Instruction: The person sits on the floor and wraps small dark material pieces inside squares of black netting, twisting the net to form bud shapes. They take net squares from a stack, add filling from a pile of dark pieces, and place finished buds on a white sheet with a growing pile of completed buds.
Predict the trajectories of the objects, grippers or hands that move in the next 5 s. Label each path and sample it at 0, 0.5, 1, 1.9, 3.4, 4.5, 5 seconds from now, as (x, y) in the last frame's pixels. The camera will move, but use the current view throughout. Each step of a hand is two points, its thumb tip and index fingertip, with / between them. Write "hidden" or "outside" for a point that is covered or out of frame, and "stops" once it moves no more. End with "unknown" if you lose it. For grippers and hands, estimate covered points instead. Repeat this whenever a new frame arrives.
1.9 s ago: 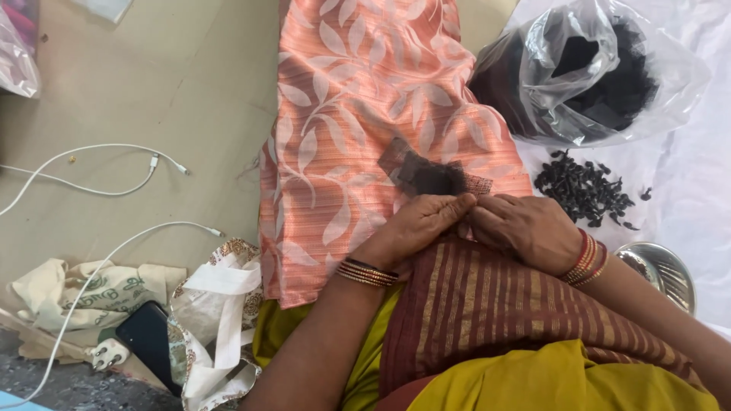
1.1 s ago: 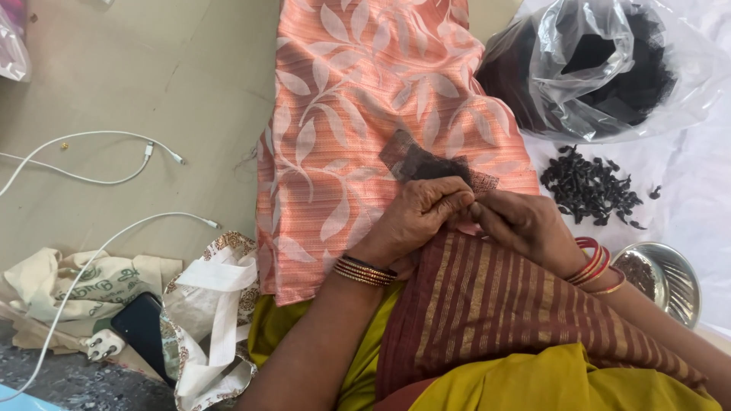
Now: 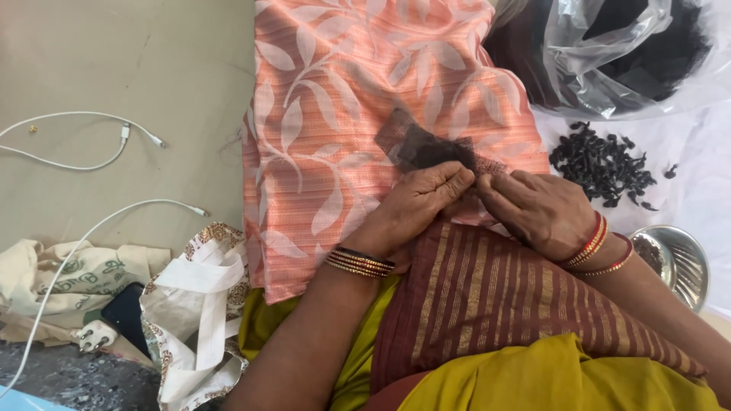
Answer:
small twisted black net bud: (476, 179) (476, 187) (479, 189) (501, 224) hidden hidden hidden
single black net square: hidden hidden hidden hidden hidden (420, 165) (461, 166)
stack of black net squares: (437, 153) (437, 153) (437, 153) (437, 153) (437, 153) (430, 196) (457, 180)
left hand: (470, 176)/(474, 191) (472, 184)/(475, 190) (470, 208)/(478, 181) (486, 238)/(501, 213) (362, 174)/(338, 137) (394, 181)/(387, 161) (478, 169)/(482, 149)
right hand: (491, 215)/(481, 181) (477, 198)/(476, 193) (491, 184)/(486, 200) (509, 221)/(508, 240) (540, 158)/(533, 148) (463, 195)/(456, 174) (430, 187)/(433, 164)

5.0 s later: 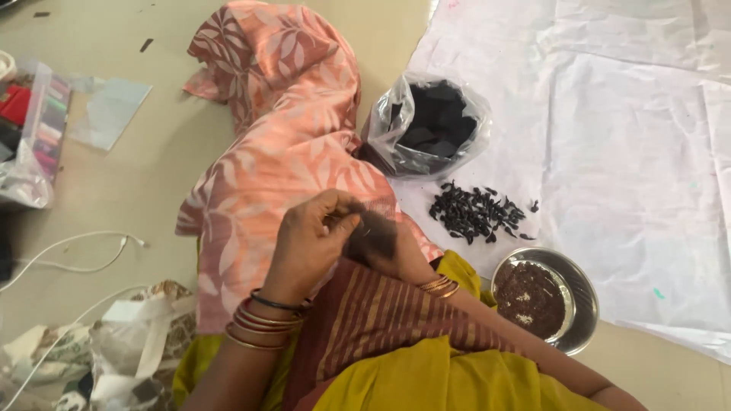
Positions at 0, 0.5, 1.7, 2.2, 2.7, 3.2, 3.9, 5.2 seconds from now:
single black net square: (363, 223) (356, 234) (331, 219) (347, 210) (340, 212) (348, 212) (344, 206) (344, 205)
stack of black net squares: (376, 236) (351, 234) stops
left hand: (355, 218)/(354, 205) (344, 232)/(346, 224) (332, 214)/(330, 201) (345, 209)/(347, 212) (334, 203)/(327, 210) (342, 205)/(338, 211) stops
right hand: (358, 246)/(357, 229) (408, 219)/(395, 214) (454, 131)/(456, 128) (358, 193)/(354, 192) (395, 190)/(393, 192) (430, 219)/(433, 205) (423, 217)/(425, 200) (443, 210)/(431, 192)

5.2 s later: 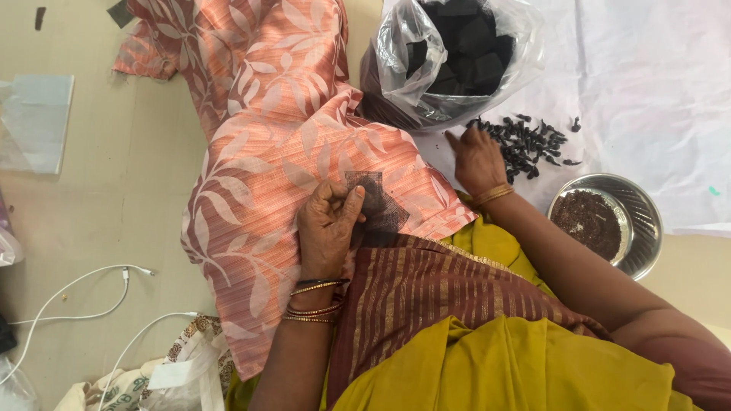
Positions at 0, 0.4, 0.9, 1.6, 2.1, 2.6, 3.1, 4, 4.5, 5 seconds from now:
single black net square: (364, 192) (364, 192) (351, 186) (345, 198) (342, 202) (347, 200) (346, 200) (354, 198) stops
left hand: (360, 189)/(357, 201) (360, 191)/(356, 202) (344, 186)/(341, 196) (331, 188)/(335, 198) (335, 192)/(337, 199) (341, 192)/(344, 202) (340, 194)/(342, 209) (347, 192)/(349, 205) stops
right hand: (465, 153)/(447, 133) (460, 147)/(443, 132) (458, 148)/(450, 143) (394, 195)/(390, 191) (410, 171)/(407, 171) (483, 150)/(483, 152) (446, 145)/(443, 146) (439, 145)/(441, 147) (448, 138)/(449, 135) (487, 65)/(481, 72)

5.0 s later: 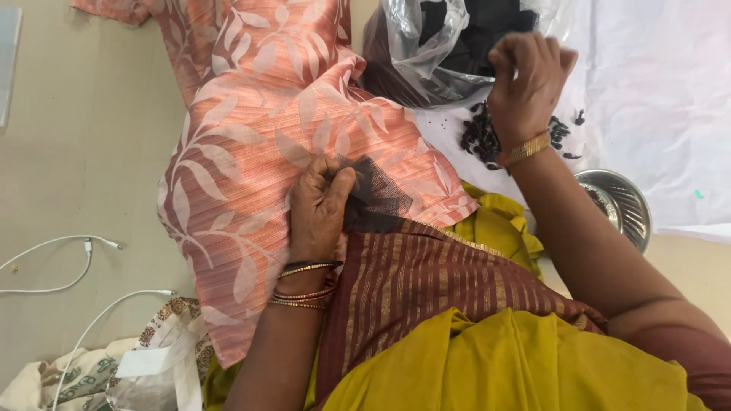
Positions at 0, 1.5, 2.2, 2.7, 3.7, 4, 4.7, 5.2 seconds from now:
right hand: (503, 47)/(497, 54) (460, 134)/(442, 124) (455, 129)/(448, 126) (450, 122)/(453, 122) (497, 62)/(495, 51) (460, 127)/(458, 123) (454, 117)/(460, 115) (452, 120)/(459, 119)

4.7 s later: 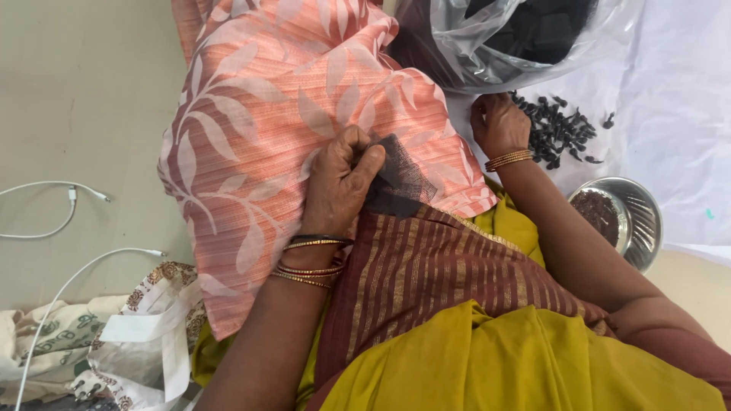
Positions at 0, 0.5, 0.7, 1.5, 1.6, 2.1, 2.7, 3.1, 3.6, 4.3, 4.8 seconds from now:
single black net square: (384, 154) (385, 157) (385, 156) (386, 160) (389, 159) (406, 143) (396, 139) (397, 148) (395, 150) (392, 153) (389, 162)
left hand: (381, 147)/(368, 163) (381, 151)/(369, 166) (382, 151)/(369, 166) (383, 148)/(381, 154) (383, 148)/(379, 153) (398, 144)/(391, 146) (411, 149)/(429, 137) (393, 138)/(406, 129) (395, 152)/(410, 134) (387, 151)/(401, 137) (391, 176)/(404, 152)
right hand: (475, 109)/(480, 107) (472, 111)/(478, 111) (473, 114)/(476, 116) (572, 28)/(572, 25) (566, 31)/(562, 16) (427, 147)/(421, 147) (421, 140)/(421, 144) (525, 141)/(520, 146) (548, 216)/(574, 193) (573, 204)/(572, 202) (568, 160)/(579, 156)

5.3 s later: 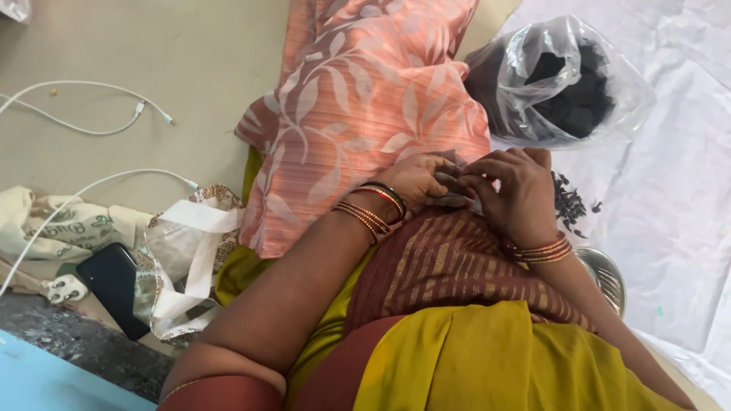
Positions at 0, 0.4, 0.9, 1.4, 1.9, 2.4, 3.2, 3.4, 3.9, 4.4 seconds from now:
left hand: (447, 194)/(467, 174) (445, 192)/(466, 170) (447, 189)/(466, 173) (438, 191)/(465, 174) (441, 181)/(463, 174) (439, 184)/(459, 174) (441, 182)/(462, 171) (436, 183)/(458, 172) (447, 185)/(469, 172) (445, 186)/(472, 176)
right hand: (468, 176)/(470, 176) (468, 181)/(455, 171) (462, 179)/(458, 173) (540, 182)/(536, 174) (549, 288)/(557, 282) (568, 270)/(572, 273) (575, 228)/(581, 230) (531, 183)/(538, 180) (467, 180)/(472, 174) (486, 173)/(486, 168)

